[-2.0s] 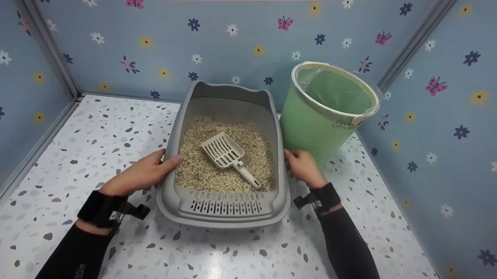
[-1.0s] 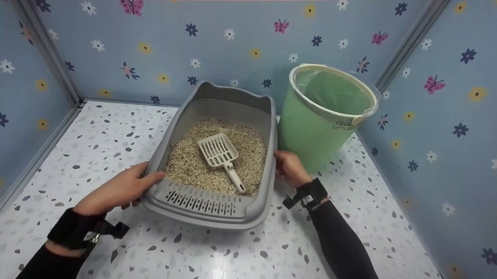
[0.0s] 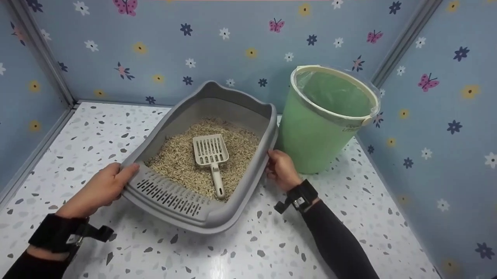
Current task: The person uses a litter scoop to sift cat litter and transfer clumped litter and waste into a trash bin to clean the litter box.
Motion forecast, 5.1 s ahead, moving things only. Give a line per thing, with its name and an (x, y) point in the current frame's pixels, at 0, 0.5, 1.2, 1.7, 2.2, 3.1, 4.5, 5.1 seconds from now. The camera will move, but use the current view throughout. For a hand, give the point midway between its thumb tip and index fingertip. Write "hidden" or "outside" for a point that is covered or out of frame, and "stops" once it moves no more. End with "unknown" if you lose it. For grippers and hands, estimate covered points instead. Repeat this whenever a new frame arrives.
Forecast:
left hand: (129, 166) (121, 154) unknown
right hand: (262, 151) (260, 158) (268, 163) (277, 156) (281, 160) (281, 164) (276, 173) (274, 181)

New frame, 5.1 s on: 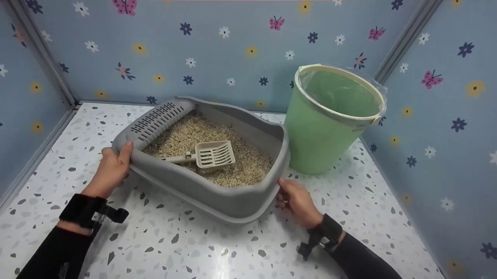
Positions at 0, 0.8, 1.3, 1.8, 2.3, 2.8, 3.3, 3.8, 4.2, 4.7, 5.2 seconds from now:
gray plastic litter box: (208, 157) (208, 158) (208, 158) (208, 159) (209, 159) (214, 159) (216, 159) (220, 160) stops
left hand: (121, 146) (131, 142) (145, 148) (149, 151) (146, 139) (157, 145) (160, 148) (166, 144) stops
right hand: (274, 181) (275, 176) (277, 174) (280, 165) (277, 172) (278, 176) (274, 170) (276, 178) (280, 178) (275, 130) (242, 129)

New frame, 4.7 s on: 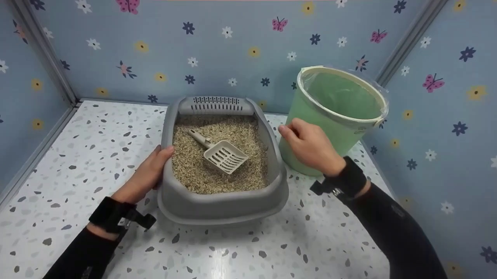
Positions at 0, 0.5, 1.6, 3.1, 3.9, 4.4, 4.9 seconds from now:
beige slotted litter scoop: (220, 152) (220, 152) (212, 150) (205, 111) (208, 120) (211, 118) (216, 118)
right hand: (277, 131) (244, 129) (208, 146) (231, 113) (224, 119) (231, 120) (240, 126)

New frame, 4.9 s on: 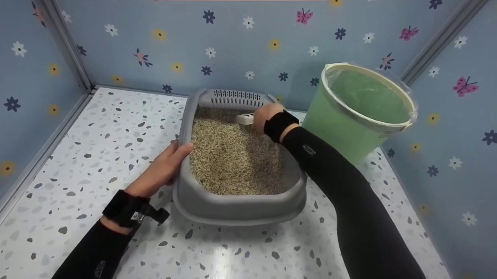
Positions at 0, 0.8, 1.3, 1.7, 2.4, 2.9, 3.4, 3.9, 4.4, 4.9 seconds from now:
beige slotted litter scoop: (248, 119) (256, 131) (240, 119) (246, 119) (257, 123) (262, 133) (255, 123) (251, 121) (242, 122) (253, 121)
right hand: (257, 122) (270, 126) (251, 120) (257, 121) (267, 123) (277, 131) (268, 117) (264, 119) (252, 118) (266, 126)

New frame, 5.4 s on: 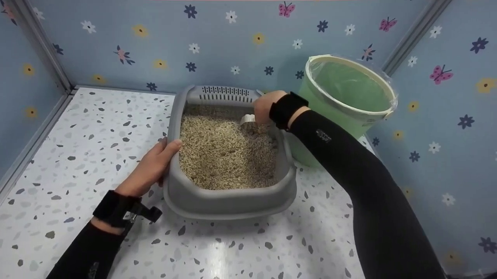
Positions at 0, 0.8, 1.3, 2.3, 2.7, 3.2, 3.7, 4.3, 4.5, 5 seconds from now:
beige slotted litter scoop: (250, 119) (239, 118) (249, 119) hidden hidden (273, 136) (275, 151) (271, 150) (263, 150) (257, 141)
right hand: (261, 113) (252, 113) (259, 115) (255, 120) (243, 111) (245, 109) (251, 124) (264, 123) (255, 122) (250, 113)

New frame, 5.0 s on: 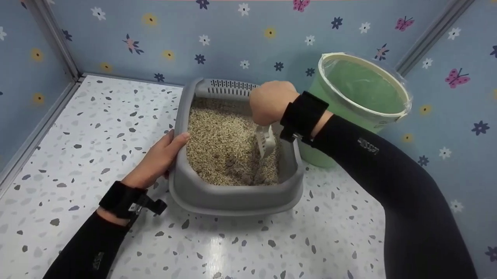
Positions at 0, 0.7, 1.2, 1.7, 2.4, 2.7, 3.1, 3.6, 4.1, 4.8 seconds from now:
beige slotted litter scoop: (266, 138) (268, 145) (267, 147) (271, 153) (267, 161) (258, 159) (241, 167) (245, 155) (231, 146) (217, 155)
right hand: (260, 109) (253, 121) (268, 124) (270, 130) (275, 151) (266, 150) (254, 164) (262, 139) (246, 137) (232, 147)

